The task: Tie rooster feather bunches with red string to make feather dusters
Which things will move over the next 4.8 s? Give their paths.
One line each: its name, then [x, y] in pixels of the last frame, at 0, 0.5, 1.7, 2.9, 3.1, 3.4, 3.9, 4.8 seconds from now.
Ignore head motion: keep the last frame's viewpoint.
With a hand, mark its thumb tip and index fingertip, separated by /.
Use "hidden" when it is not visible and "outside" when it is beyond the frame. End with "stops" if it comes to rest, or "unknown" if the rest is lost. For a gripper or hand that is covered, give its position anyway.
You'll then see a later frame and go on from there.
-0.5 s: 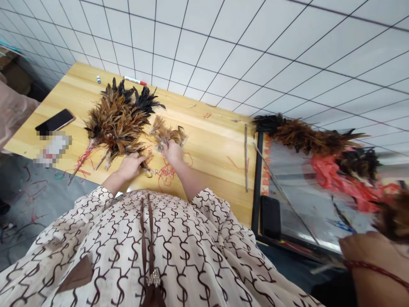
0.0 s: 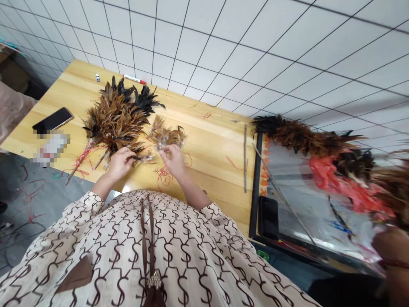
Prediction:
left hand: [132, 158]/[138, 159] [140, 159]/[144, 154] [144, 161]/[144, 167] [141, 161]/[141, 162] [140, 164]/[141, 163] [140, 165]/[142, 165] [140, 166]/[143, 167] [144, 163]/[143, 168]
right hand: [159, 151]/[160, 150] [154, 157]/[152, 159] [151, 158]/[151, 164] [148, 163]/[146, 167] [150, 160]/[148, 164] [150, 160]/[148, 163] [151, 161]/[150, 166] [150, 160]/[149, 162]

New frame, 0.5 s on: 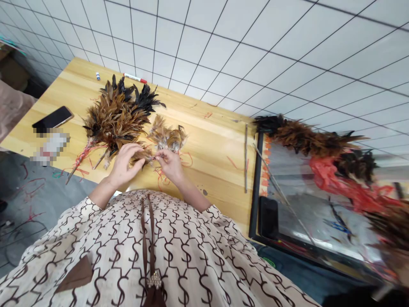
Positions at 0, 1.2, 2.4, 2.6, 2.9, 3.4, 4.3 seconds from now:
left hand: [141, 158]/[144, 153] [145, 160]/[145, 166] [141, 161]/[141, 161] [140, 163]/[141, 162] [140, 165]/[142, 165] stops
right hand: [155, 157]/[153, 158] [151, 158]/[152, 164] [148, 163]/[146, 167] [151, 159]/[148, 164] [151, 159]/[148, 163] [151, 161]/[150, 166] [151, 160]/[149, 162]

